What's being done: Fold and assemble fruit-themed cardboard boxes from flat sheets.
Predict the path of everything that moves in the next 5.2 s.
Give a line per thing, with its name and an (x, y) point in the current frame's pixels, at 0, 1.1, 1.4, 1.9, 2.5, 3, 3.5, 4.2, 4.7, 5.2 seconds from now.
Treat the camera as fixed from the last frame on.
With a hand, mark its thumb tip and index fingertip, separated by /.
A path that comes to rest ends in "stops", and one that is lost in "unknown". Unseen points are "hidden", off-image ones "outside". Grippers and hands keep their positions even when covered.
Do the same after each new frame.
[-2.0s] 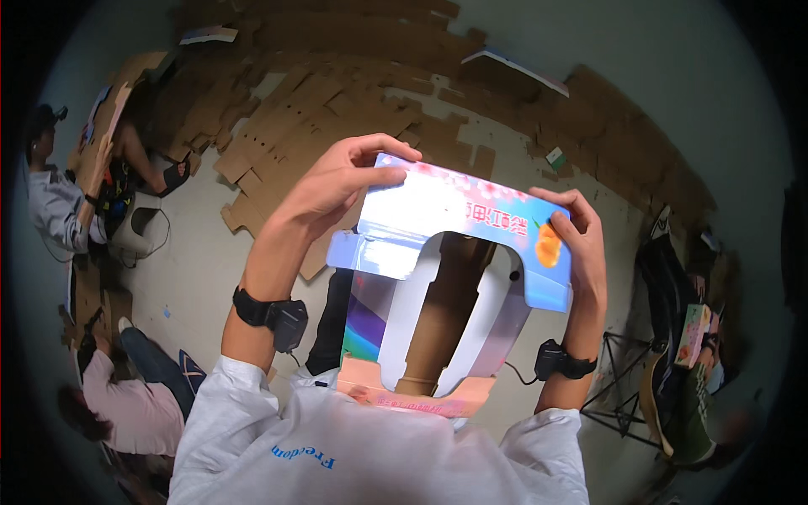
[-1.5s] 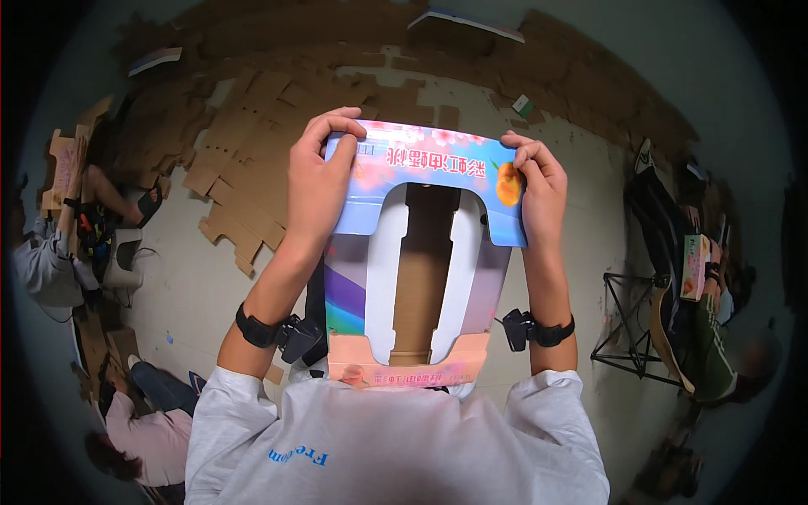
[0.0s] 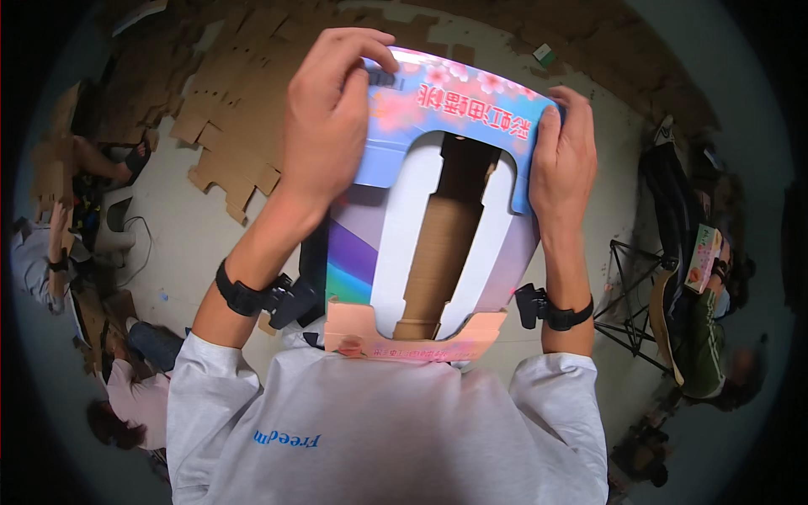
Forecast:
colorful peach-print cardboard box: (436, 208) (388, 209) (418, 206) (418, 210) (455, 208) (448, 217) (529, 237) (503, 312) (580, 288) (580, 288)
peach-print cardboard box blank: (252, 107) (252, 107) (252, 107) (252, 107) (252, 107) (252, 107) (252, 107) (252, 107) (252, 107) (286, 92)
left hand: (357, 63)/(389, 70) (369, 187)/(371, 130) (365, 191)/(361, 116) (369, 132)/(362, 95) (424, 239)/(448, 173) (413, 217)/(428, 178) (350, 178)/(367, 155) (316, 174)/(325, 142) (316, 167)/(324, 141) (286, 199)/(284, 204)

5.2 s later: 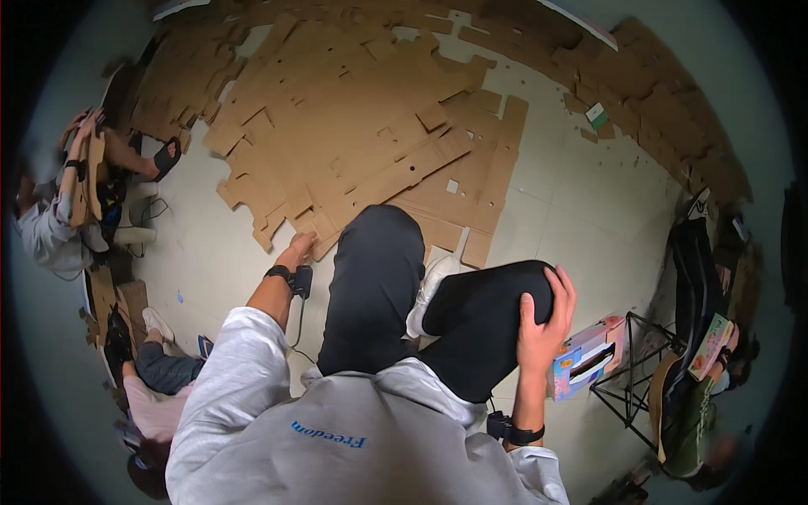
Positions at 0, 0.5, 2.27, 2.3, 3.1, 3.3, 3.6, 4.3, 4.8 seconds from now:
peach-print cardboard box blank: (331, 126) (341, 127) (412, 262) (415, 268) (445, 247) (444, 252) (440, 269) (403, 304) (391, 292)
left hand: (317, 231)/(314, 234) (322, 220)/(320, 225) (300, 348)/(293, 319) (307, 355)/(302, 325) (353, 356)/(362, 311) (356, 354)/(368, 323) (354, 354)/(367, 322) (356, 363)/(375, 326) (239, 324)/(232, 279)
right hand: (527, 298)/(546, 276) (521, 338)/(539, 320) (443, 387)/(442, 373) (439, 392)/(439, 378) (530, 363)/(567, 349) (530, 370)/(568, 354) (527, 392)/(530, 380) (439, 357)/(445, 352) (475, 352)/(540, 309)

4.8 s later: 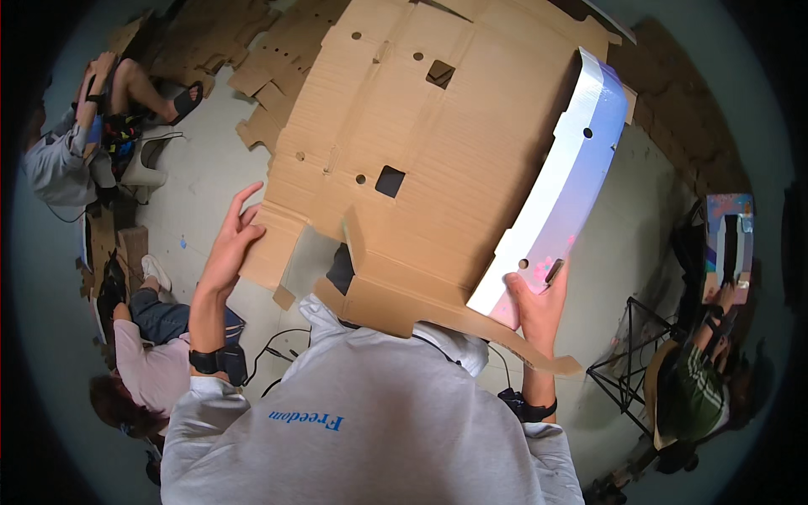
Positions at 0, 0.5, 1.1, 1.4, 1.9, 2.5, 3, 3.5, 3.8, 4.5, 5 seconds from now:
peach-print cardboard box blank: (454, 170) (469, 192) (498, 181) (501, 170) (509, 161) (505, 162) (521, 170) (524, 180) (522, 180) (502, 178) (510, 176)
left hand: (265, 230)/(264, 187) (319, 254)/(345, 204) (349, 295)/(390, 288) (389, 294)/(407, 262) (409, 273)/(381, 183) (403, 231)/(392, 198) (400, 223)/(400, 194) (403, 212)/(406, 180) (405, 211)/(406, 180) (396, 263)/(395, 236) (379, 257)/(382, 233)
right hand: (510, 272)/(569, 236) (508, 284)/(555, 241) (513, 273)/(559, 261) (525, 268)/(552, 260) (572, 285)/(562, 258) (557, 272)/(558, 260) (554, 278)/(547, 282) (555, 273)/(546, 296) (557, 259)/(548, 285) (523, 287)/(527, 306) (503, 291)/(511, 304)

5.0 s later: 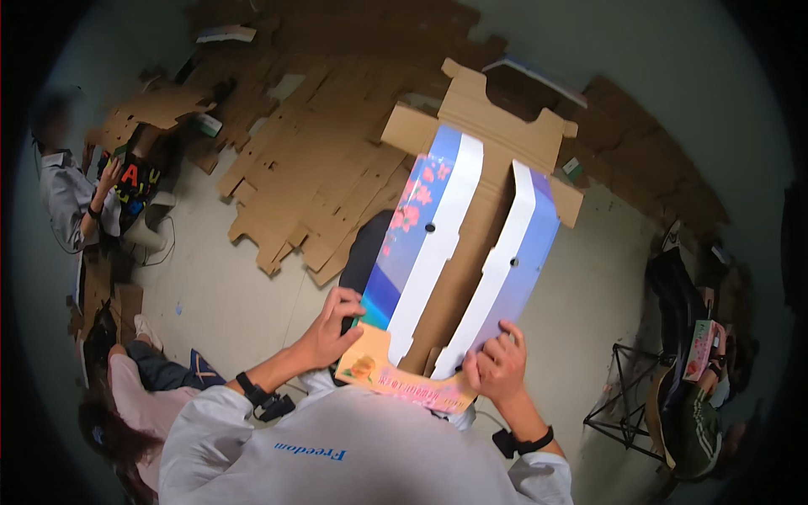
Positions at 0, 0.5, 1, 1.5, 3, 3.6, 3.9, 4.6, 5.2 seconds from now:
peach-print cardboard box blank: (470, 252) (472, 252) (472, 262) (467, 274) (381, 284) (409, 290) (427, 288) (420, 409) (324, 412)
left hand: (359, 330)/(360, 309) (362, 326)/(361, 302) (445, 364)/(438, 351) (446, 366)/(435, 358) (466, 200)/(459, 184) (367, 127)/(390, 124) (396, 111)/(409, 96) (395, 165)/(409, 167) (406, 162)/(420, 161)
right hand: (472, 354)/(482, 364) (464, 354)/(470, 364) (492, 375)/(498, 377) (471, 389)/(485, 374) (590, 217)/(596, 214) (538, 176)/(546, 155) (536, 167)/(546, 147) (538, 204)/(524, 210) (536, 203)/(529, 209)

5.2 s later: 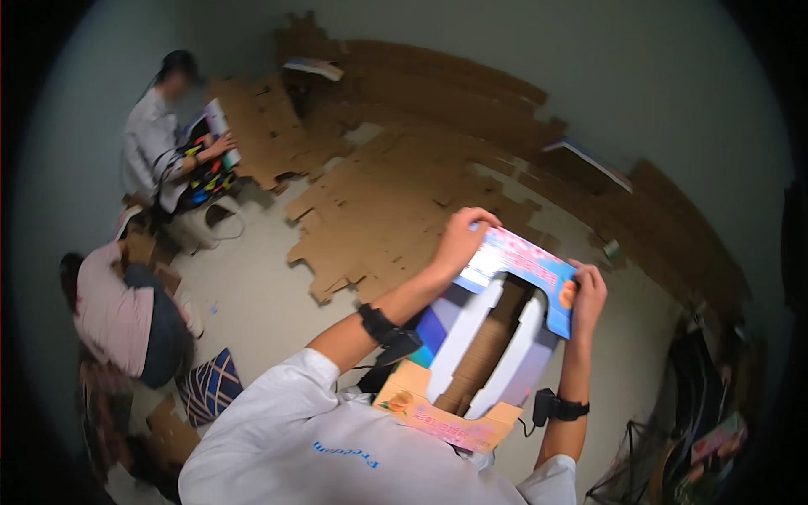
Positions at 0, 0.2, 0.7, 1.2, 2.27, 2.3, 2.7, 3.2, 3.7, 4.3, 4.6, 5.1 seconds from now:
peach-print cardboard box blank: (482, 338) (473, 334) (472, 314) (497, 312) (559, 360) (561, 364) (520, 448) (557, 441) (604, 401) stops
flat brown die-cut cardboard sheet: hidden hidden hidden hidden (520, 257) (520, 257) (520, 257) (520, 257) (520, 257) (520, 257) (518, 269) (496, 271)
left hand: (486, 222)/(496, 224) (491, 234)/(495, 227) (501, 310)/(513, 273) (411, 393)/(438, 362) (494, 346)/(513, 324) (491, 341)/(510, 323) (469, 318)/(471, 310) (461, 320)/(463, 311) (454, 321)/(457, 317) (438, 313)/(440, 309) (420, 297)/(420, 296) (414, 296)/(414, 292)
right hand: (580, 271)/(573, 276) (580, 276)/(572, 276) (559, 297)/(586, 279) (498, 372)/(544, 342) (591, 396)/(580, 387) (593, 400)/(581, 391) (518, 441)/(506, 438) (530, 422)/(519, 425) (518, 347)/(513, 348) (512, 342)/(505, 341) (527, 342)/(519, 339) (530, 333)/(521, 329)

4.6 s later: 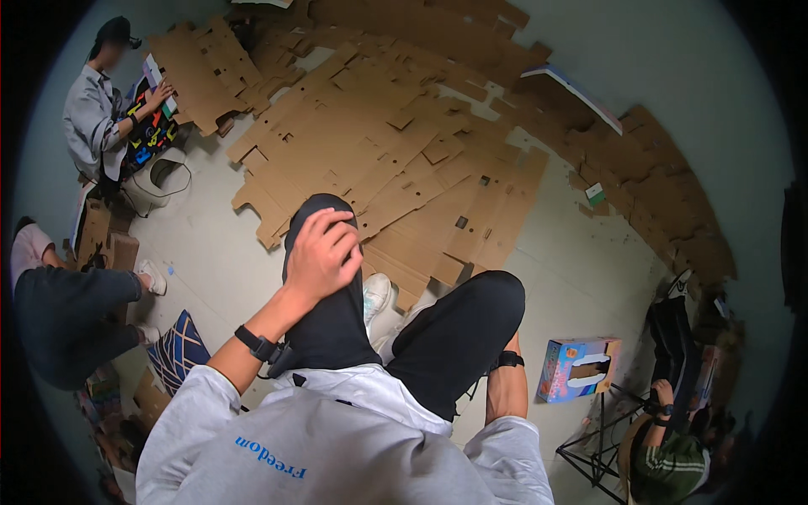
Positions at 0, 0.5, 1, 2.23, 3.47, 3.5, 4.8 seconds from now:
flat brown die-cut cardboard sheet: (473, 215) (441, 217) (466, 205) (515, 160) (338, 71) (394, 143) (451, 271)
left hand: (353, 246)/(352, 245) (347, 244)/(345, 240) (348, 250)/(346, 246) (317, 238)/(315, 234) (395, 269)/(397, 258) (413, 298)/(411, 275) (313, 343)/(321, 337)
right hand: (493, 291)/(484, 286) (496, 281)/(485, 276) (485, 264)/(479, 267) (586, 172)/(575, 177) (626, 411)/(629, 386) (606, 408)/(606, 388) (514, 373)/(521, 369)

